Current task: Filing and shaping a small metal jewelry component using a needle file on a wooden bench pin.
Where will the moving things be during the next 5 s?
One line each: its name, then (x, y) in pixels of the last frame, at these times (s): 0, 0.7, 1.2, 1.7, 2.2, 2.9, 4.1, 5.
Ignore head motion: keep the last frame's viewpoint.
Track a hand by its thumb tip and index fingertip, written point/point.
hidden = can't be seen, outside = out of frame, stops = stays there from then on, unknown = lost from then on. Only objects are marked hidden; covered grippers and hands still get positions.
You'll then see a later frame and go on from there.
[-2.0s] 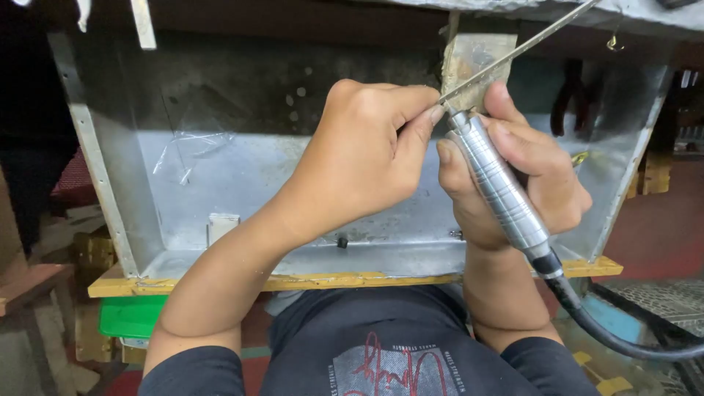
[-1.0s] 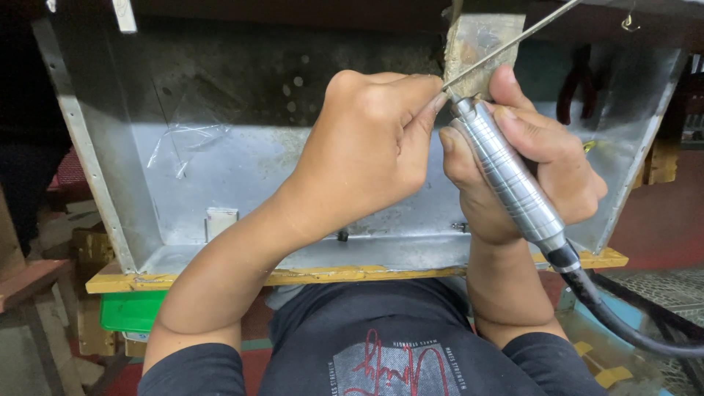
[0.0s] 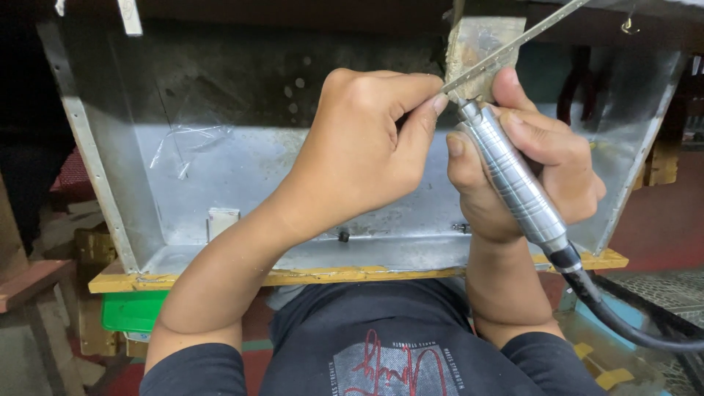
long thin metal strip: (484, 64) (484, 65) (484, 65) (484, 65) (490, 65) (449, 16) (414, 146) (440, 90)
silver rotary tool handpiece: (513, 179) (512, 175) (515, 175) (513, 177) (552, 206) (540, 218) (684, 225) (598, 209)
left hand: (434, 102)/(393, 135) (432, 103)/(403, 137) (429, 103)/(401, 134) (429, 103)/(407, 134) (427, 105)/(384, 140) (502, 165)/(503, 132) (493, 154)/(496, 157) (419, 108)/(437, 111)
right hand: (452, 140)/(511, 125) (453, 133)/(513, 125) (449, 126)/(508, 124) (451, 111)/(508, 125) (502, 178)/(539, 149) (479, 201)/(462, 162) outside/(672, 177) (520, 161)/(609, 157)

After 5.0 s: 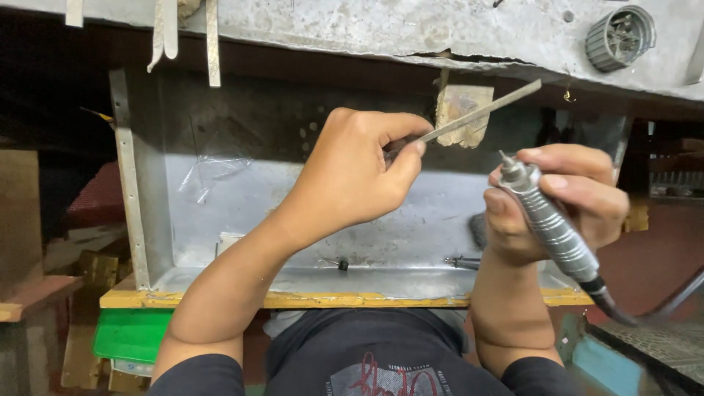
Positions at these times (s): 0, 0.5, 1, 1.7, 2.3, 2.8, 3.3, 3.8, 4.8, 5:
silver rotary tool handpiece: (551, 225) (537, 220) (500, 202) (491, 196) (491, 194) (493, 195) stops
left hand: (416, 148)/(429, 151) (414, 145)/(430, 130) (416, 140)/(437, 128) (421, 140)/(432, 137) (413, 150)/(425, 136) (410, 153)/(425, 133) stops
right hand: (492, 189)/(556, 187) (491, 183)/(530, 168) (450, 171)/(491, 152) (444, 164)/(485, 148) (442, 161)/(485, 148) (442, 160)/(486, 146) (443, 152)/(483, 144) (444, 156)/(485, 144) (444, 147)/(485, 144) (441, 147)/(486, 145)

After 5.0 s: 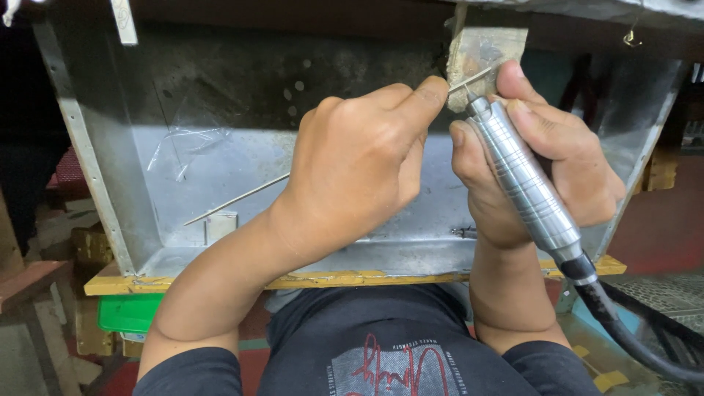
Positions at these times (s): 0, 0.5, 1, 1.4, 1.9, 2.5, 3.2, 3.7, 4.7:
left hand: (408, 126)/(434, 91) (429, 112)/(412, 140) (426, 114)/(409, 138) (424, 116)/(419, 130) (420, 119)/(417, 133) (424, 114)/(441, 100) (422, 117)/(415, 137) (416, 124)/(439, 103) (434, 115)/(403, 146)
right hand: (454, 117)/(514, 114) (447, 138)/(505, 123) (447, 140)/(503, 123) (447, 140)/(504, 123) (445, 137)/(505, 122) (441, 132)/(507, 120) (446, 132)/(506, 121) (442, 134)/(507, 121) (451, 140)/(508, 127)

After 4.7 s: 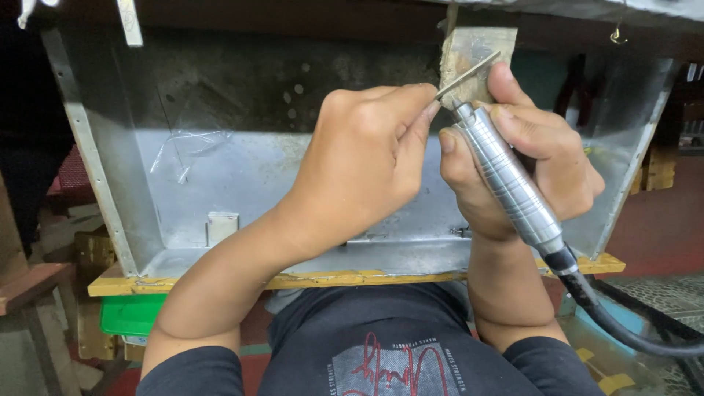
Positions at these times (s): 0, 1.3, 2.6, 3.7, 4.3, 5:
left hand: (428, 112)/(398, 142) (417, 117)/(414, 132) (413, 121)/(418, 126) (427, 113)/(400, 142) (423, 116)/(408, 139) (421, 114)/(399, 141)

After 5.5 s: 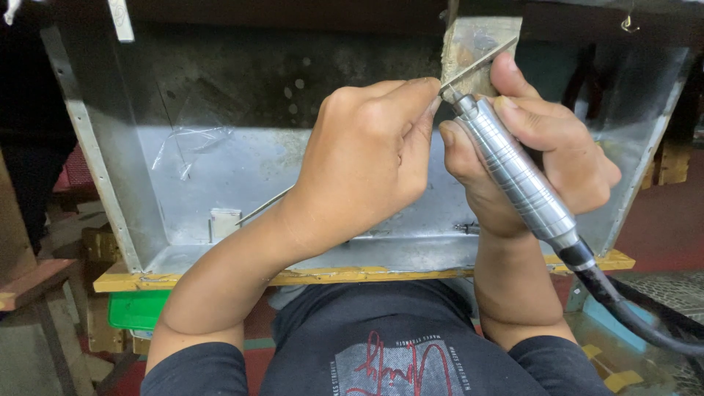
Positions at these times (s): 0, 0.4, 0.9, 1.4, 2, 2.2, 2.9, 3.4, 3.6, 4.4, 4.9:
silver rotary tool handpiece: (516, 174) (518, 174) (532, 174) (564, 174) (533, 189) (522, 184) (517, 179) stops
left hand: (422, 110)/(404, 133) (418, 113)/(408, 131) (430, 105)/(399, 137) (439, 87)/(378, 138) (431, 103)/(396, 142) (430, 105)/(405, 143) (433, 102)/(409, 140) (430, 106)/(419, 134) (431, 106)/(418, 131) (425, 110)/(416, 134) (419, 110)/(423, 121)
right hand: (443, 129)/(505, 113) (442, 138)/(505, 113) (460, 132)/(518, 111) (503, 137)/(544, 113) (465, 149)/(519, 124) (457, 138)/(512, 120) (451, 128)/(507, 113) stops

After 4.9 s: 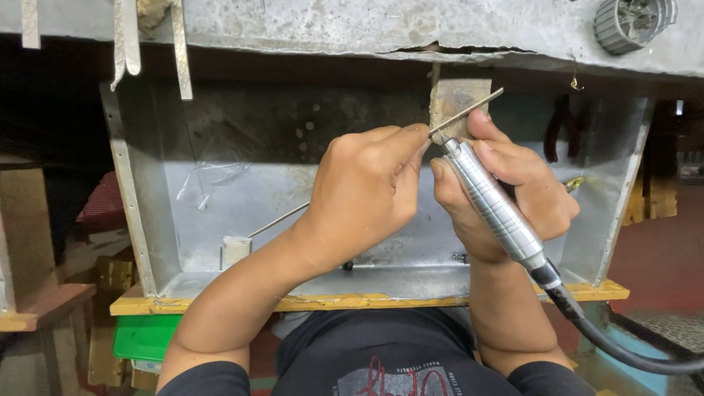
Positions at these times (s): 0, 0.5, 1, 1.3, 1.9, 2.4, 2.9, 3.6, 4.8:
long thin metal strip: (433, 130) (434, 131) (434, 131) (432, 131) (379, 101) (482, 149) (436, 132) (380, 92) (401, 109)
silver rotary tool handpiece: (495, 205) (496, 205) (497, 206) (529, 212) (526, 167) (548, 188) (585, 229) (576, 233) (572, 221)
left hand: (410, 150)/(413, 159) (402, 154)/(420, 151) (399, 162)/(422, 143) (416, 150)/(409, 163) (359, 132)/(386, 106) (420, 183)/(455, 161) (421, 151)/(440, 132) (371, 118)/(408, 81) (388, 140)/(413, 128)
right hand: (435, 161)/(481, 154) (434, 157)/(480, 157) (432, 157)/(482, 154) (478, 180)/(507, 164) (483, 112)/(503, 159) (528, 139)/(512, 173) (602, 209)/(568, 188) (584, 210)/(566, 191) (541, 178)/(560, 174)

